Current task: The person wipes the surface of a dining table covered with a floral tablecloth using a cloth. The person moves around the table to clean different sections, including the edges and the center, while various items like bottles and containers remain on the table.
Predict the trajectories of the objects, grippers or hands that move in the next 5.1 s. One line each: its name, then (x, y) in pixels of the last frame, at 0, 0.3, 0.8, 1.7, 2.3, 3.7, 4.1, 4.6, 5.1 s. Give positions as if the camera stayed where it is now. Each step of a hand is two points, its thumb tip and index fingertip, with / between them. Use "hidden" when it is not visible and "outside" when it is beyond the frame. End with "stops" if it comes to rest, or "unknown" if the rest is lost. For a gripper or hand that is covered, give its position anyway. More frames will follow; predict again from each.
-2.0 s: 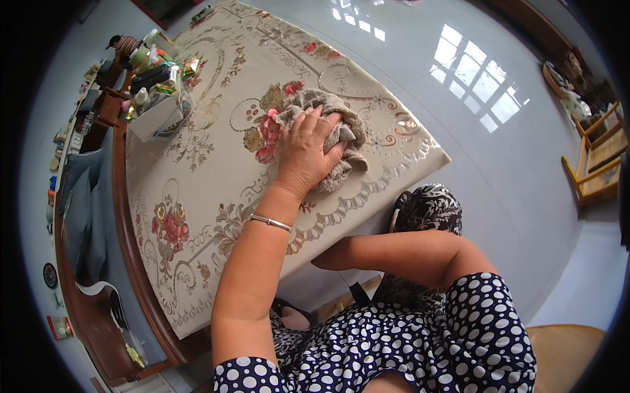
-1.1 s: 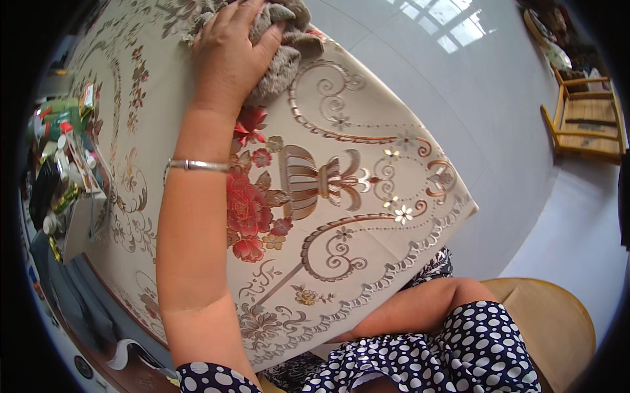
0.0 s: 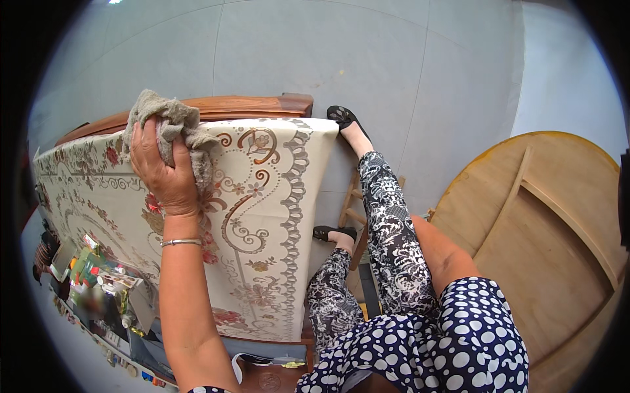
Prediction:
grey-beige cleaning cloth: (175, 130) (170, 133) (167, 133) (164, 137) (104, 196) (105, 163) (99, 161) (101, 160) (97, 168)
wooden folding stool: (356, 218) (362, 234) (439, 157) outside outside (209, 28) (193, 13) (186, 7) outside
left hand: (177, 135)/(154, 115) (178, 140)/(154, 121) (193, 151)/(170, 133) (200, 138)/(162, 138) (90, 204)/(100, 218) (128, 120)/(105, 153) (108, 124)/(97, 139) (102, 124)/(97, 131) (96, 129)/(93, 138)
right hand: (392, 223)/(395, 223) (406, 237)/(410, 238) (461, 201)/(474, 207) outside outside (149, 45)/(155, 37) (146, 53)/(143, 49) (154, 70)/(157, 84) (151, 5)/(160, 12)

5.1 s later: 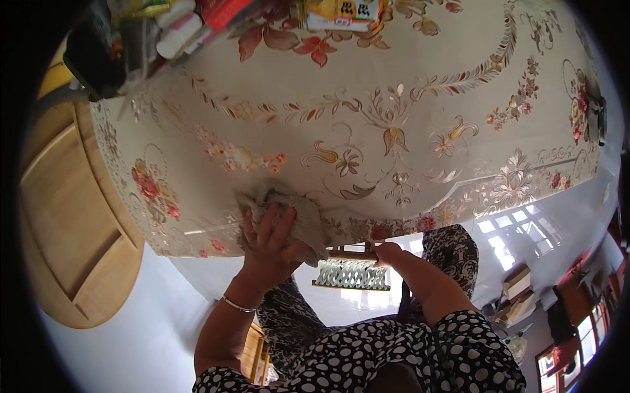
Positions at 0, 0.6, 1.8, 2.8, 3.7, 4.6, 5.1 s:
grey-beige cleaning cloth: (285, 218) (278, 229) (273, 263) (339, 161) (335, 153) (306, 215) (211, 169)
wooden folding stool: (352, 269) (352, 243) (339, 237) stops
floral tablecloth: (335, 88) (335, 88) (269, 28) (298, 35) (246, 51) (307, 11) (307, 11)
left hand: (305, 248)/(297, 249) (306, 246)/(298, 239) (225, 230)/(234, 207) (157, 276)/(143, 256) (143, 263)/(140, 251) (160, 222)/(148, 223) (159, 229)/(146, 232)
right hand: (375, 268)/(372, 253) (390, 238)/(390, 230) (315, 265)/(290, 280) (319, 147)/(343, 103) (329, 140)/(353, 87) (343, 203)/(316, 184) (233, 176)/(211, 139)

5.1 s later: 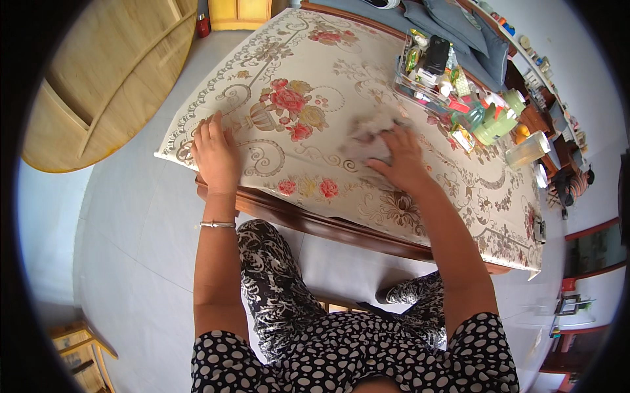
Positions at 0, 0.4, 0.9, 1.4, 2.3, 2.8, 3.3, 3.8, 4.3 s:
grey-beige cleaning cloth: (377, 142) (259, 120) (369, 96) (439, 151) (463, 202) (277, 152) (428, 167) (516, 242) (429, 213)
left hand: (227, 130)/(218, 112) (226, 131)/(219, 112) (218, 134)/(213, 116) (209, 128)/(208, 114) (211, 129)/(212, 113) (217, 128)/(217, 114) (206, 128)/(207, 114) stops
right hand: (368, 165)/(382, 134) (259, 143)/(259, 115) (371, 111)/(379, 98) (435, 162)/(444, 148) (440, 225)/(456, 201) (267, 197)/(270, 163) (420, 190)/(430, 171) (508, 247)/(520, 242) (414, 246)/(423, 226)

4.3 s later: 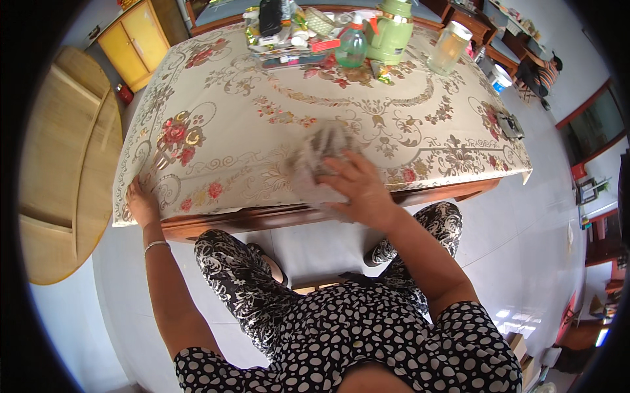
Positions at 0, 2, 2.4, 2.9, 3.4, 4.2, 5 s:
grey-beige cleaning cloth: (323, 165) (346, 108) (316, 81) (167, 152) (249, 87) (436, 125) (215, 156)
left hand: (140, 188)/(137, 176) (309, 207)/(321, 187) (318, 210)/(330, 189) (324, 217)/(332, 202) (322, 208)/(329, 191) (321, 201)/(329, 187) (335, 221)/(345, 202)
right hand: (332, 203)/(326, 180) (332, 124)/(340, 100) (300, 101)/(309, 82) (174, 178)/(169, 156) (266, 103)/(266, 86) (433, 142)/(442, 127) (224, 200)/(214, 170)

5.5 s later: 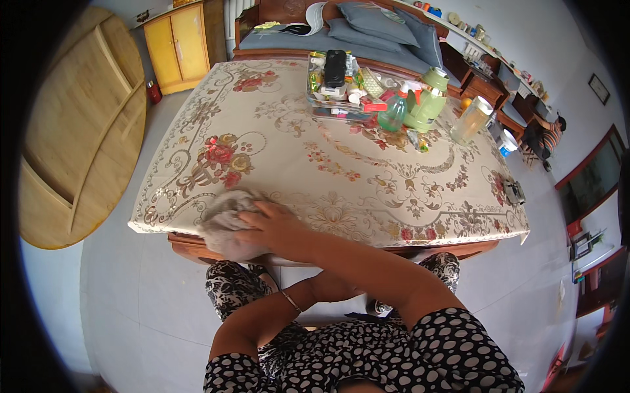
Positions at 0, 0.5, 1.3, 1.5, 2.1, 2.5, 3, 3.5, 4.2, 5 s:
grey-beige cleaning cloth: (234, 222) (411, 224) (413, 172) (412, 171) (413, 170) (411, 170) (411, 172) (411, 169) (304, 159) (448, 186)
left hand: (368, 286)/(379, 271) (357, 293)/(372, 286) (297, 118)/(299, 106) (319, 110)/(318, 100) (292, 99)/(291, 103) (291, 101)/(292, 105) (341, 111)/(339, 114) (320, 198)/(320, 183) (296, 212)/(295, 197) (291, 209)/(295, 199)
right hand: (259, 242)/(240, 236) (427, 252)/(421, 232) (409, 184)/(413, 168) (410, 183)/(413, 167) (411, 185)/(415, 169) (411, 184)/(415, 168) (411, 184)/(415, 168) (408, 180)/(414, 165) (305, 177)/(303, 155) (449, 201)/(456, 187)

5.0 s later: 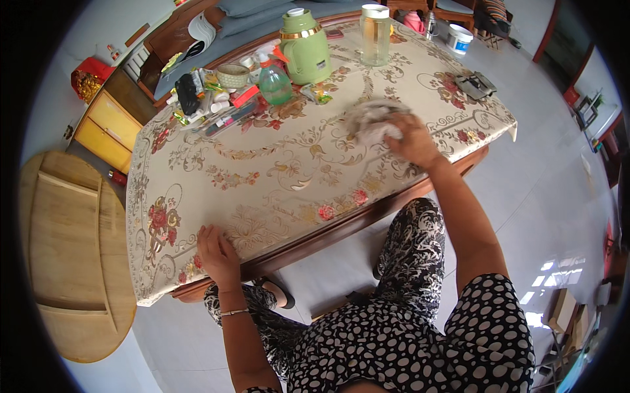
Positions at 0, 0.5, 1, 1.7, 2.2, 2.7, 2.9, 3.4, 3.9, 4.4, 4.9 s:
grey-beige cleaning cloth: (378, 123) (459, 139) (314, 200) (328, 198) (462, 133) (429, 149) (352, 186) (250, 241) (428, 126) (364, 126) (232, 201)
right hand: (387, 138)/(390, 118) (454, 154)/(463, 135) (324, 221)/(311, 211) (353, 207)/(337, 200) (477, 150)/(469, 128) (442, 165)/(429, 143) (377, 205)/(354, 187) (277, 252)/(255, 239) (442, 140)/(442, 119) (357, 151)/(360, 125) (245, 233)/(233, 219)

